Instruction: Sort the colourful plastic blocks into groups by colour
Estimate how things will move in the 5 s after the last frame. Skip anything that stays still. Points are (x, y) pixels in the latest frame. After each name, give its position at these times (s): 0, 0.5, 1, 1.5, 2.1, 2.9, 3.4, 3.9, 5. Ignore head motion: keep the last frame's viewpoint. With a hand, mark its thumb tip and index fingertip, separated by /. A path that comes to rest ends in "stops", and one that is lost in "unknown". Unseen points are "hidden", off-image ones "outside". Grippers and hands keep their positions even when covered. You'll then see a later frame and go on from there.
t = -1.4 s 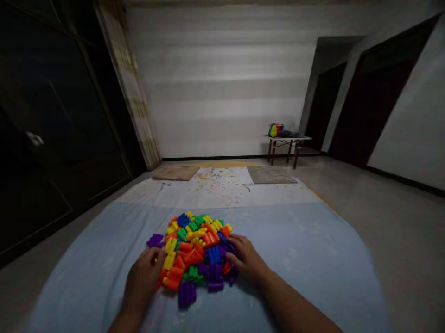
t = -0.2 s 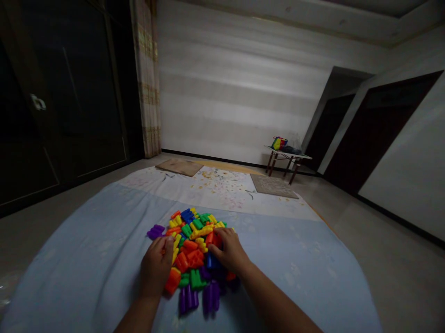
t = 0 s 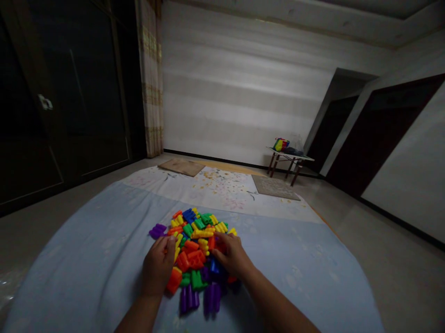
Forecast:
orange plastic block: (216, 243) (251, 240) (265, 248) (260, 241) (249, 220) stops
blue plastic block: hidden (242, 247) (242, 247) (242, 247) (242, 247) (242, 247) (243, 245) (264, 243) (281, 224)
right hand: (214, 251)/(213, 234) (255, 244)/(254, 235) (270, 245)/(268, 235) (260, 241)/(259, 234) (248, 221)/(248, 215) (249, 272)/(250, 262) (244, 252)/(243, 243) (267, 247)/(263, 235) (284, 227)/(283, 220)

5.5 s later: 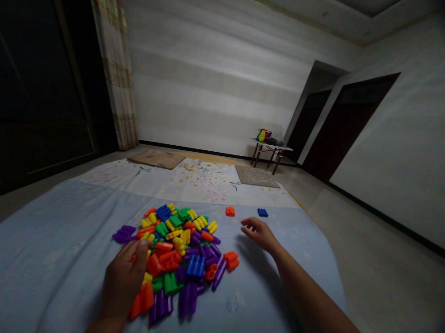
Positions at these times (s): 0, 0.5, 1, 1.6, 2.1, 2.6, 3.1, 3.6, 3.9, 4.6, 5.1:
orange plastic block: (232, 261) (236, 247) (237, 245) (238, 240) (242, 211) (238, 212) stops
blue plastic block: (196, 265) (196, 265) (196, 265) (196, 265) (196, 265) (196, 265) (196, 265) (196, 268) (218, 245) (246, 238) (275, 216)
right hand: (244, 229)/(242, 224) (239, 257)/(232, 242) (235, 249)/(238, 241) (241, 244)/(239, 234) (244, 215)/(242, 207) (242, 216)/(239, 208) (239, 232)/(235, 231) (196, 287)/(192, 260) (221, 255)/(218, 238) (243, 242)/(248, 235) (272, 219)/(276, 214)

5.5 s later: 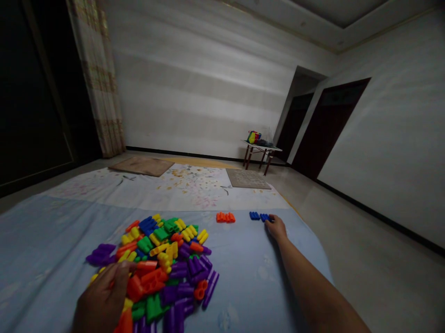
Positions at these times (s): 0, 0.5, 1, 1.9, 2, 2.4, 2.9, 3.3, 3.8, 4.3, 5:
pile of colourful plastic blocks: (156, 268) (156, 268) (156, 268) (156, 268) (156, 279) (154, 278) (155, 275) (160, 274) (160, 274) (164, 281) (162, 283)
left hand: (127, 267)/(133, 269) (128, 266)/(135, 267) (127, 266)/(136, 269) (125, 267)/(134, 269) (122, 267)/(132, 269) (103, 268)/(116, 266) (103, 268)/(118, 266) (107, 270)/(121, 268) (121, 264)/(132, 259) (163, 235)/(177, 232) (98, 261)/(114, 262)
right hand: (267, 220)/(267, 215) (268, 217)/(267, 213) (218, 248)/(215, 247) (191, 291)/(187, 273) (180, 306)/(178, 273) (159, 321)/(161, 283) (182, 308)/(179, 291) (200, 279)/(195, 280) (211, 264)/(207, 266) (212, 265)/(207, 267) (211, 268)/(206, 268)

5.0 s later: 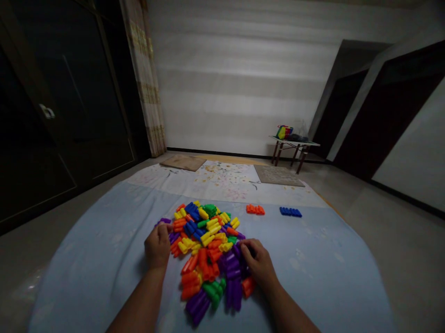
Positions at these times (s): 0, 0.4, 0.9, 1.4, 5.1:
yellow plastic block: hidden hidden hidden (263, 238) (298, 229)
left hand: (164, 225)/(172, 228) (197, 233)/(198, 232) (206, 239)/(207, 239) (194, 231)/(197, 229) (177, 226)/(181, 224)
right hand: (243, 246)/(239, 246) (226, 232)/(216, 219) (222, 231)/(214, 225) (271, 240)/(261, 231) (294, 227)/(300, 222)

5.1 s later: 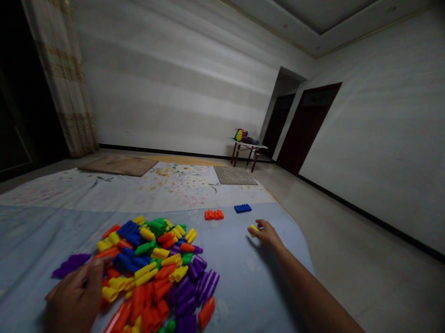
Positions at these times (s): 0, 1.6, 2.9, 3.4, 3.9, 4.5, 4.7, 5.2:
yellow plastic block: hidden (215, 241) (244, 232) (248, 233) stops
purple plastic block: (208, 285) (208, 285) (208, 285) (208, 285) (207, 286) (217, 267) (219, 273) (216, 266)
right hand: (251, 228)/(255, 222) (217, 250)/(215, 244) (235, 245)/(230, 239) (239, 244)/(237, 236) (218, 284)/(210, 269) (224, 273)/(225, 259) (225, 284)/(221, 262) (223, 277)/(218, 260)

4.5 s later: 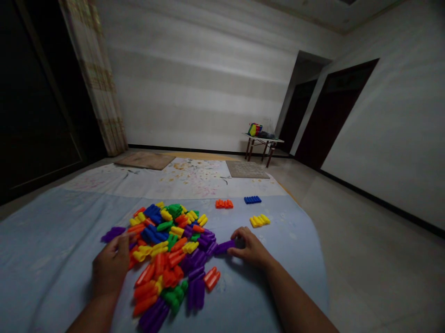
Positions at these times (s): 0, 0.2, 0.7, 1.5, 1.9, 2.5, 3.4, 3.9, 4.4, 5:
purple plastic block: (225, 247) (226, 252) (222, 245) (237, 240) (240, 234) (227, 228) (217, 230) stops
purple plastic block: hidden hidden hidden hidden hidden hidden (201, 255) (204, 254) (235, 226) (227, 227)
pile of colourful plastic blocks: (168, 253) (168, 253) (168, 253) (168, 253) (168, 253) (168, 253) (168, 253) (168, 253) (163, 245) (150, 245)
left hand: (128, 235)/(134, 235) (128, 236)/(133, 235) (192, 245)/(193, 229) (203, 262)/(202, 247) (202, 261)/(203, 249) (203, 263)/(204, 250) (202, 262)/(204, 250) (202, 264)/(203, 247) (218, 245)/(218, 232) (183, 263)/(190, 247)
right hand: (230, 252)/(232, 241) (231, 261)/(228, 243) (229, 254)/(224, 240) (235, 247)/(235, 233) (238, 242)/(238, 229) (223, 236)/(226, 225) (215, 230)/(216, 227) (208, 258)/(207, 245) (233, 227)/(236, 222) (227, 230)/(229, 228)

